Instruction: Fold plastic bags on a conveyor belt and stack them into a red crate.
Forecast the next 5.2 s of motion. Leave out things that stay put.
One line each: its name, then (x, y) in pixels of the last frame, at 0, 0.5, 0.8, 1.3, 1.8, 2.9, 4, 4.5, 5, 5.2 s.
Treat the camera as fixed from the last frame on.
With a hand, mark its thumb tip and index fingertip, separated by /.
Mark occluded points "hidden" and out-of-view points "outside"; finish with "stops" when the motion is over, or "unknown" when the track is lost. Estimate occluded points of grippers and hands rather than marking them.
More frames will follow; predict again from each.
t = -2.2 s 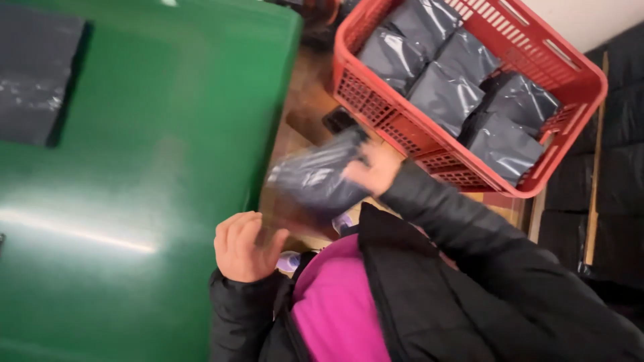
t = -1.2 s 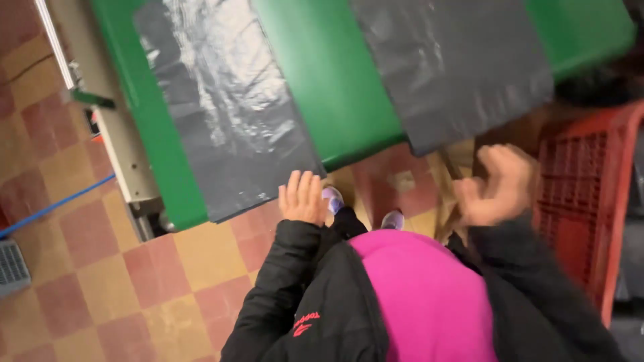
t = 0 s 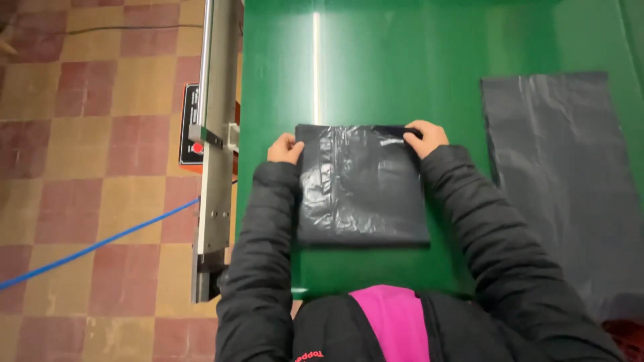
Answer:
dark gray plastic bag: (360, 185) (367, 182) (362, 196) (355, 215) (380, 221) (389, 207) stops
dark gray plastic bag: (563, 186) (563, 186) (563, 186) (563, 186) (563, 186) (537, 192) (487, 203) (484, 214) (499, 216) (501, 215)
left hand: (305, 141)/(296, 140) (319, 143)/(309, 130) (289, 164)/(329, 160) (314, 248)/(304, 228) (357, 213)/(361, 214) (540, 295)/(565, 292) (491, 147)/(480, 137) (441, 168)/(455, 172) (504, 263)/(516, 237) (485, 249)/(493, 243)
right hand: (407, 131)/(409, 124) (399, 137)/(400, 128) (397, 168)/(395, 161) (403, 233)/(396, 228) (372, 256)/(365, 248) (516, 314)/(522, 291) (573, 154)/(587, 137) (623, 217)/(629, 210) (598, 262)/(598, 256) (587, 271)/(588, 251)

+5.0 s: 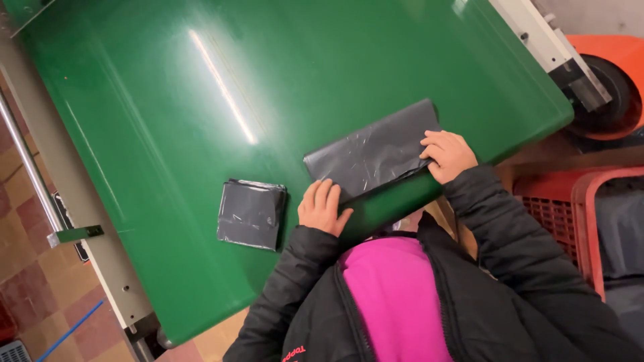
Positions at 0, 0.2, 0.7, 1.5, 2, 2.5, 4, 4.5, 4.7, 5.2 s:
dark gray plastic bag: (251, 214) (251, 214) (251, 214) (251, 214) (260, 213) (336, 231) hidden hidden hidden hidden
dark gray plastic bag: (372, 153) (375, 151) (410, 148) (334, 181) (268, 200) (337, 223) hidden hidden hidden hidden
dark gray plastic bag: hidden hidden hidden hidden hidden hidden (221, 181) (187, 219) (189, 229) (223, 202)
left hand: (348, 209)/(337, 185) (341, 201)/(342, 193) (375, 128)/(371, 140) (300, 199)/(287, 198) (243, 204)/(221, 199) (330, 224)/(333, 210) (350, 267)/(343, 251) (231, 301)/(219, 293) (219, 315)/(215, 309) (155, 197)/(160, 197)
right hand: (432, 159)/(426, 155) (416, 177)/(407, 159) (431, 166)/(425, 155) (344, 186)/(342, 164) (269, 213)/(278, 187) (353, 232)/(353, 203) (496, 242)/(505, 218) (289, 271)/(276, 264) (301, 262)/(298, 257) (222, 139)/(223, 134)

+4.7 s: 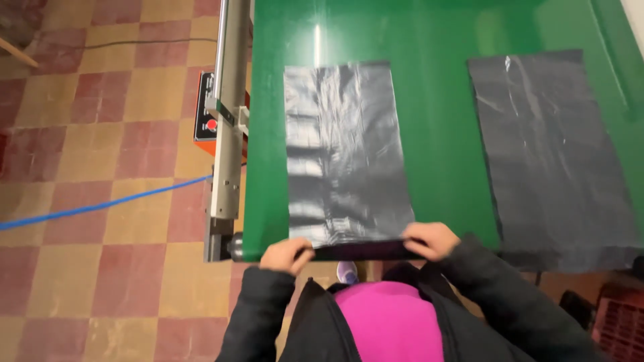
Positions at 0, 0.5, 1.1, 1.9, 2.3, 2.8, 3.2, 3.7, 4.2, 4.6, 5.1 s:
dark gray plastic bag: (345, 161) (355, 160) (357, 144) (354, 173) (377, 186) (392, 182) stops
dark gray plastic bag: (551, 159) (551, 159) (551, 159) (551, 159) (551, 159) (551, 159) (551, 159) (528, 187) (497, 157) (494, 164) (494, 156)
left hand: (310, 253)/(307, 246) (298, 124)/(298, 127) (300, 120)/(293, 119) (309, 196)/(289, 175) (356, 227)/(353, 223) (372, 170)/(358, 171) (480, 251)/(505, 228) (549, 252)/(567, 244) (486, 100)/(480, 97) (479, 97)/(464, 94) (496, 110)/(497, 121)
right hand: (408, 246)/(406, 240) (397, 109)/(397, 106) (382, 107)/(386, 97) (399, 200)/(393, 195) (364, 234)/(356, 223) (402, 202)/(397, 199) (495, 269)/(494, 250) (599, 272)/(597, 257) (584, 122)/(597, 124) (586, 102)/(606, 86) (586, 103)/(589, 92)

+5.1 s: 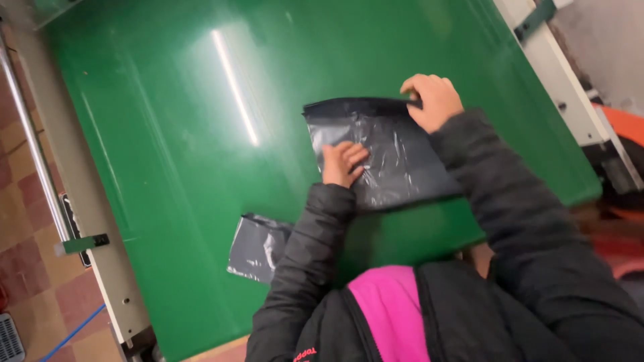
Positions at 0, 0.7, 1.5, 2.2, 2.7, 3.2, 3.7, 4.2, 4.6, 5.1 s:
dark gray plastic bag: (259, 247) (259, 247) (259, 247) (275, 260) (289, 254) (341, 332) outside outside outside hidden
dark gray plastic bag: (382, 153) (393, 176) (434, 192) (279, 247) (295, 244) (345, 326) outside outside outside hidden
left hand: (331, 143)/(350, 140) (351, 226)/(351, 218) (419, 185)/(399, 174) (243, 257)/(229, 252) (268, 240)/(249, 231) (343, 321)/(348, 316) outside outside outside (277, 341)/(261, 329)
right hand: (412, 107)/(408, 96) (416, 219)/(408, 204) (450, 207)/(439, 198) (293, 262)/(291, 235) (295, 255)/(312, 224) (363, 326)/(368, 308) outside outside outside outside/(303, 350)

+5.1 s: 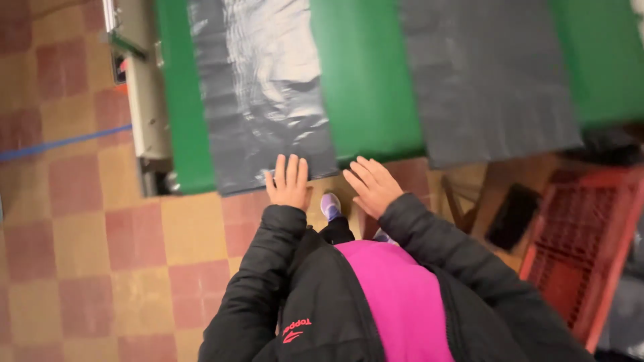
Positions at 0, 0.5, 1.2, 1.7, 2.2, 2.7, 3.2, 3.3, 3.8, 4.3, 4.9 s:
dark gray plastic bag: (262, 80) (253, 89) (282, 78) (276, 67) (261, 84) (260, 90) (308, 104) (313, 102) (305, 89) stops
dark gray plastic bag: (488, 65) (488, 65) (488, 65) (488, 65) (488, 65) (488, 65) (488, 65) (488, 65) (488, 65) (480, 61) (444, 45)
left hand: (308, 186)/(302, 159) (232, 196)/(230, 184) (225, 56)/(221, 61) (230, 44)/(219, 37) (195, 84)/(231, 77) (234, 131)/(230, 128) (271, 71)/(289, 92) (287, 87)/(283, 92) (377, 147)/(392, 116) (449, 123)/(462, 115) outside
right hand: (356, 198)/(348, 172) (338, 174)/(335, 169) (309, 14)/(312, 10) (313, 23)/(318, 12) (304, 92)/(296, 87) (285, 122)/(269, 104) (319, 124)/(316, 114) (334, 115)/(326, 113) (426, 182)/(420, 165) (561, 134)/(573, 124) outside

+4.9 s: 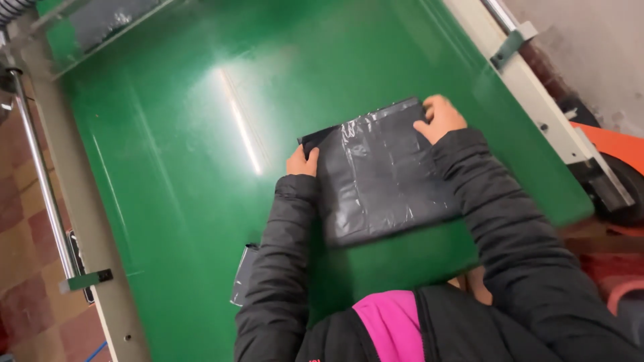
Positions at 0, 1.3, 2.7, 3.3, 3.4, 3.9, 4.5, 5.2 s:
dark gray plastic bag: (245, 275) (245, 275) (292, 283) (291, 273) (283, 286) outside outside hidden
dark gray plastic bag: (380, 171) (384, 202) (298, 267) (295, 269) (286, 282) (554, 360) outside hidden
left hand: (317, 147)/(311, 142) (345, 250)/(342, 246) (253, 293)/(245, 288) (280, 261)/(269, 256) (274, 273)/(266, 263) outside outside outside
right hand: (415, 124)/(426, 105) (424, 233)/(413, 223) (315, 283)/(315, 254) (299, 294)/(319, 254) (293, 305)/(300, 268) outside outside (637, 336)/outside

